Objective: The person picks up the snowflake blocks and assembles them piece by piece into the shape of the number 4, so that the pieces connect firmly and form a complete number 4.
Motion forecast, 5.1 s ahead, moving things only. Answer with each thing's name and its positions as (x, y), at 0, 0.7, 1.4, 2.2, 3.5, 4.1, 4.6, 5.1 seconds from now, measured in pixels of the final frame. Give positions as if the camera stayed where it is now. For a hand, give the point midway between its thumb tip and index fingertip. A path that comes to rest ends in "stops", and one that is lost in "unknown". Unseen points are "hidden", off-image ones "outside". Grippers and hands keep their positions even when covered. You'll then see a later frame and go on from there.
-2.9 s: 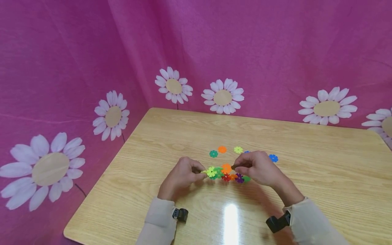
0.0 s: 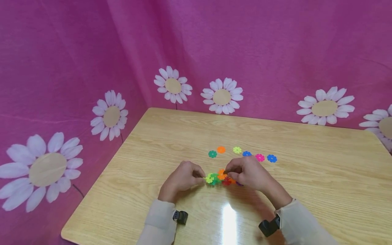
pink snowflake block: (260, 157) (260, 157) (260, 157) (260, 157) (257, 162) (241, 166) (233, 168) (233, 169)
left hand: (207, 178) (225, 171) stops
right hand: (228, 171) (229, 171) (231, 169) (261, 155) (257, 162) (242, 163) (235, 164) (234, 164)

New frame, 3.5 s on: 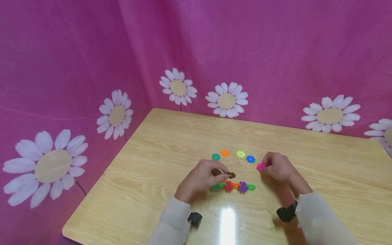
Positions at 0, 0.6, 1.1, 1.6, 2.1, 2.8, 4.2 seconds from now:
pink snowflake block: (262, 167) (246, 170) (240, 172) (239, 173) (237, 173) stops
right hand: (261, 167) (247, 167) (240, 168) (238, 168) (237, 168) (237, 167) (263, 153)

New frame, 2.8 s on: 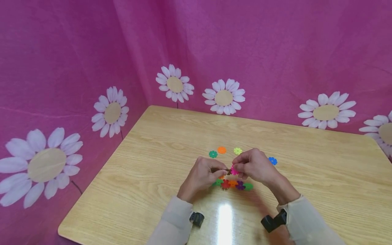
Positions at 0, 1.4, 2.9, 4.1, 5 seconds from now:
blue snowflake block: (273, 161) hidden (272, 160) (257, 159) (243, 163)
right hand: (234, 164) (260, 150) (270, 160) (256, 157) (244, 163)

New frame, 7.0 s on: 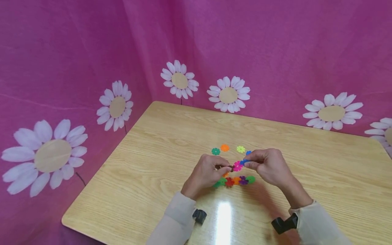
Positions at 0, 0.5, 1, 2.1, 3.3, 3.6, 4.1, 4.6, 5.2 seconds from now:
blue snowflake block: (249, 152) (249, 152) (249, 152) (249, 152) (254, 158) (257, 160) (255, 162) (247, 171) (237, 180)
right hand: (245, 161) (244, 162) (243, 159) (254, 149) (254, 157) (255, 160) (254, 162) (246, 170) (236, 179)

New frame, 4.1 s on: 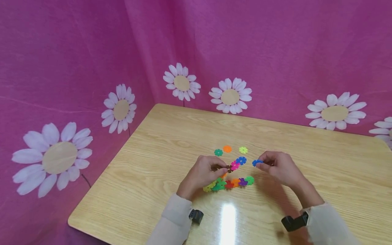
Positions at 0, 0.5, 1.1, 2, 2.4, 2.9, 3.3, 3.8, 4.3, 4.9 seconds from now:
blue snowflake block: (241, 161) (240, 161) (240, 161) (241, 160) (244, 161) (245, 160) (244, 160) (244, 162) (246, 164) (245, 167)
blue snowflake block: (257, 163) (249, 171) (238, 180) (241, 175) (243, 175) (245, 175) (244, 174) (242, 175) (242, 177) (241, 179)
right hand: (256, 163) (248, 170) (238, 179) (240, 175) (243, 176) (244, 176) (243, 173) stops

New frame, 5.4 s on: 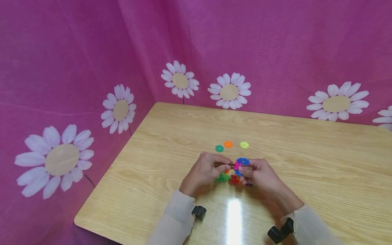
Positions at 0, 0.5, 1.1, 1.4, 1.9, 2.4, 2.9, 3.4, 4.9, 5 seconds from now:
multicolored snowflake block assembly: (232, 179) (232, 179) (231, 179) (229, 179) (225, 179) (223, 179) (224, 179) (227, 179) stops
brown snowflake block: (233, 165) (230, 163) (230, 162) (228, 162) (224, 163) (222, 163) (223, 164) (227, 163) stops
pink snowflake block: (237, 166) (234, 160) (235, 160) (233, 160) (228, 159) (226, 160) (227, 160) (231, 160) stops
blue snowflake block: (243, 161) (240, 154) (240, 154) (238, 155) (234, 154) (232, 155) (233, 155) (237, 156) stops
blue snowflake block: (238, 173) (236, 167) (235, 168) (234, 168) (229, 167) (227, 168) (228, 169) (232, 168) stops
yellow snowflake block: (244, 145) (244, 145) (244, 145) (244, 145) (244, 145) (242, 144) (246, 146) (248, 149) (242, 171) (242, 171)
left hand: (233, 163) (229, 162) (229, 161) (227, 162) (223, 162) (221, 162) (222, 162) (226, 162) stops
right hand: (238, 168) (243, 162) (249, 153) (250, 148) (247, 144) (242, 144) (246, 145) (248, 148) (243, 170) (243, 170)

